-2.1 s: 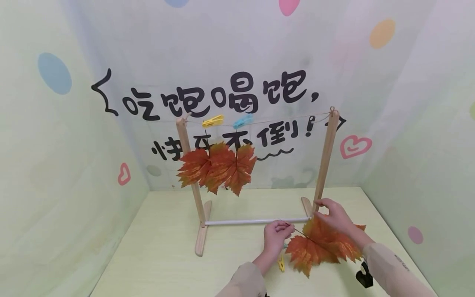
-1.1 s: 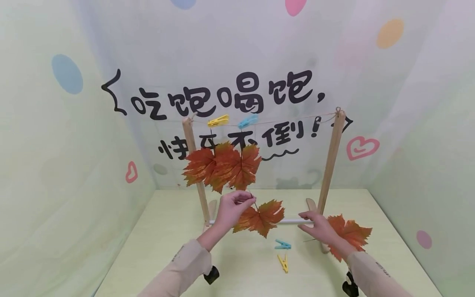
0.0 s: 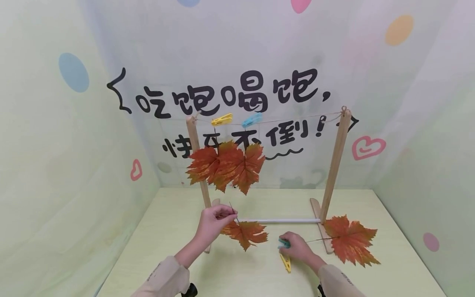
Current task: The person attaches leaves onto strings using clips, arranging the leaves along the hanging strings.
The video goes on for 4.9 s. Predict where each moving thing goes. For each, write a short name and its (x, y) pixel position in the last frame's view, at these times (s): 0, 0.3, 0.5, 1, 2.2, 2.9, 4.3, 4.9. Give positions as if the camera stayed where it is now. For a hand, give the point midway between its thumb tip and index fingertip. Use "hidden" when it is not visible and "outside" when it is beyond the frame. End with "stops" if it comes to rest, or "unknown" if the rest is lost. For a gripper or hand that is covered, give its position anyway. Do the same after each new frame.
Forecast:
orange maple leaf: (246, 233) (247, 234) (248, 236) (249, 231) (269, 193) (274, 178) (276, 166) (275, 167)
blue clothespin: (284, 243) (283, 243) (283, 243) (296, 232) (316, 180) (314, 172) (309, 132) (297, 116)
left hand: (229, 214) (231, 214) (233, 215) (239, 211) (262, 167) (268, 148) (268, 134) (267, 134)
right hand: (271, 243) (269, 243) (270, 242) (282, 230) (304, 183) (303, 173) (302, 129) (293, 112)

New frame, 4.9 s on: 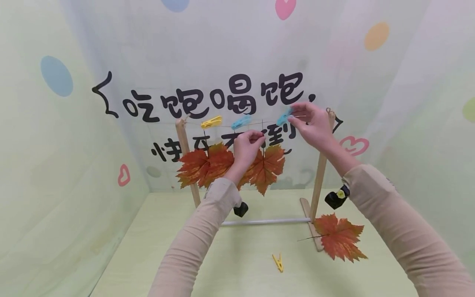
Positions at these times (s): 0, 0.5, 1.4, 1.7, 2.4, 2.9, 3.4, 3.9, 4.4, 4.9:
blue clothespin: (284, 118) (274, 114) (270, 118) stops
left hand: (256, 136) (257, 136) (257, 135) (258, 135) (257, 136) (255, 137) (255, 140) (262, 151) (271, 165) (279, 178)
right hand: (281, 114) (273, 111) (267, 114) (267, 114) (267, 113) (272, 112) (285, 121) (297, 144) (312, 167) (320, 185)

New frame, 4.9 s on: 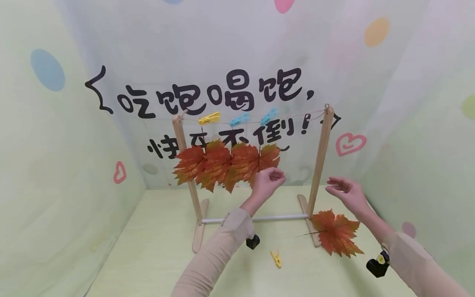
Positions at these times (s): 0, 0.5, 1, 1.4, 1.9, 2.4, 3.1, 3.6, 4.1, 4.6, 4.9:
orange maple leaf: (335, 233) (335, 233) (335, 233) (335, 233) (334, 232) (334, 232) (333, 237) (327, 238) (314, 234) (307, 235) (304, 235)
left hand: (277, 176) (283, 197) (286, 218) (292, 230) (291, 237) (290, 238) (285, 229) (281, 215) (281, 203) stops
right hand: (318, 183) (328, 193) (326, 201) (319, 206) (320, 210) (320, 210) (320, 204) (320, 200) (320, 197) (317, 195) (316, 195)

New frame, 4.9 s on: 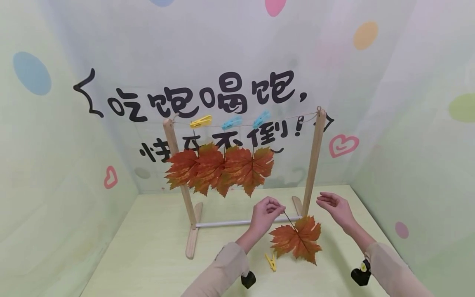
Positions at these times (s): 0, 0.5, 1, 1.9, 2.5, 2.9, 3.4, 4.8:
orange maple leaf: (297, 239) (282, 233) (258, 225) (236, 226) (234, 228) (235, 230) (237, 228) (254, 209)
yellow clothespin: (272, 262) (272, 262) (272, 262) (272, 262) (270, 259) (271, 260) (272, 250) (290, 194)
left hand: (274, 207) (267, 201) (245, 192) (223, 193) (221, 195) (222, 196) (223, 196) (246, 176)
right hand: (310, 197) (302, 199) (287, 210) (260, 251) (260, 256) (261, 256) (262, 249) (282, 190)

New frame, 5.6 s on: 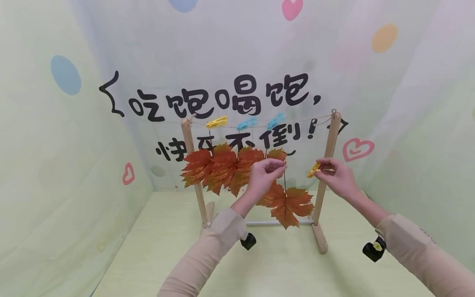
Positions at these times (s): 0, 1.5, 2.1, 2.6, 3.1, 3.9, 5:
orange maple leaf: (286, 203) (296, 179) (297, 175) (300, 173) (303, 172) (303, 171) (301, 166)
yellow clothespin: (314, 170) (324, 132) (319, 124) (317, 115) (315, 114) (308, 117) (308, 117)
left hand: (276, 166) (291, 136) (289, 130) (291, 128) stops
right hand: (306, 168) (318, 132) (314, 123) (314, 113) (313, 111) (307, 113) (305, 113)

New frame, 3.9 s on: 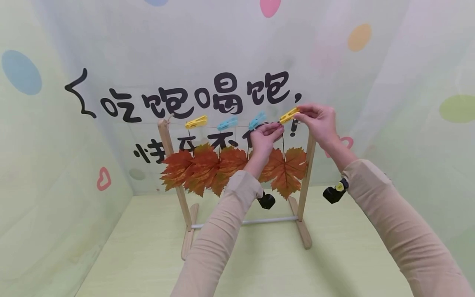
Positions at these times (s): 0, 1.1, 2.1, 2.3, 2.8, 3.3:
orange maple leaf: (285, 170) (283, 164) (280, 160) (280, 163) stops
left hand: (273, 126) (272, 124) (273, 125) (274, 127) (272, 139) (253, 161)
right hand: (287, 111) (286, 112) (285, 112) (286, 110) (295, 115) (299, 144)

